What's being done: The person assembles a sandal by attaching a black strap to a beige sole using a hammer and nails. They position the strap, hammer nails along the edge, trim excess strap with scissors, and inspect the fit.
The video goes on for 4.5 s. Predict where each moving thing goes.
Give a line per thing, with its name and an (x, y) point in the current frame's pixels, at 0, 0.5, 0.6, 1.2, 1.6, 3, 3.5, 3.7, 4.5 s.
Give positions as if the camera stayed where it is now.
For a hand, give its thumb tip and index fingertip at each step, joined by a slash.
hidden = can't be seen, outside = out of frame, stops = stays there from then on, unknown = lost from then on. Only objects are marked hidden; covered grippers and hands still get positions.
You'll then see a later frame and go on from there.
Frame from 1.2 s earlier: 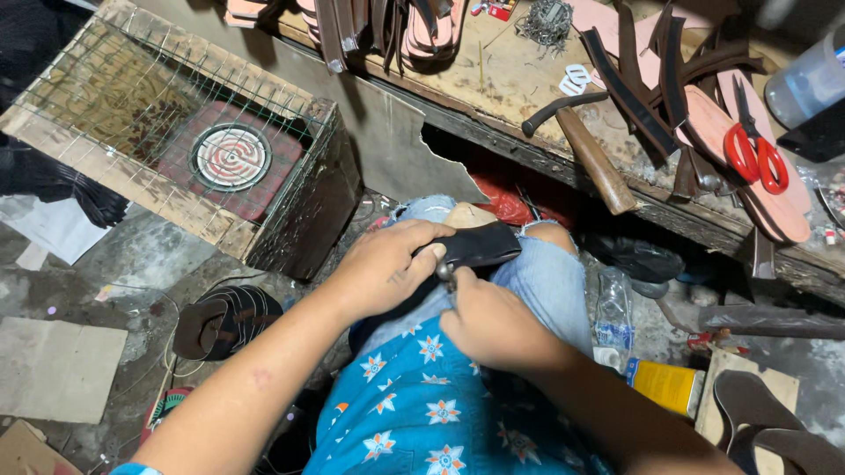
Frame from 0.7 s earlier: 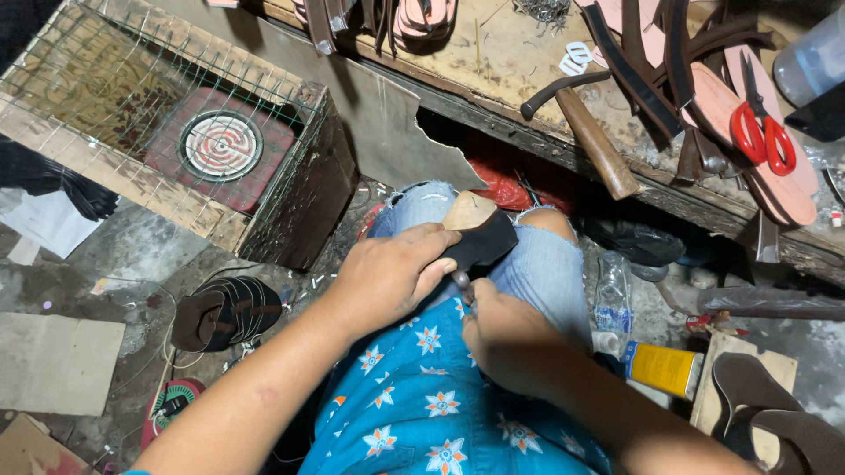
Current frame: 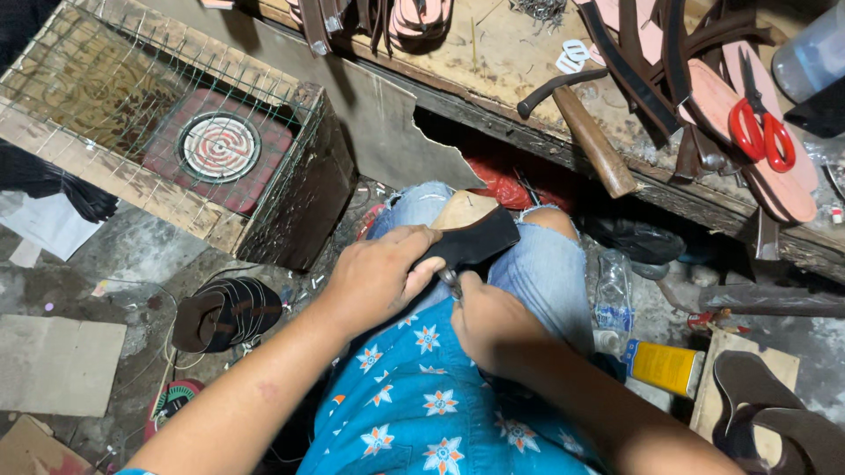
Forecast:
sandal with black strap on wooden last: (466, 236) (464, 234) (464, 233) (464, 235) (459, 230) (449, 277) (474, 240) (485, 240) (523, 258)
metal lasting pincers: (453, 282) (456, 277) (451, 277) (453, 277) (439, 277) (563, 373) stops
wooden-handled hammer: (582, 124) (582, 124) (582, 124) (582, 124) (582, 124) (582, 124) (604, 117) (647, 208) (731, 297)
left hand: (440, 266)/(435, 239) (437, 263)/(426, 239) (437, 263)/(424, 239) (436, 263)/(412, 246) (426, 261)/(406, 248) (410, 289)/(412, 269) (468, 204)/(469, 176) (496, 194)/(497, 175) (552, 226)/(552, 216)
right hand: (458, 305)/(466, 293) (456, 297)/(469, 291) (452, 291)/(463, 287) (448, 292)/(462, 286) (439, 293)/(446, 277) (563, 319)/(570, 281) (590, 172)/(626, 148) (597, 251)/(615, 232) (636, 305)/(638, 304)

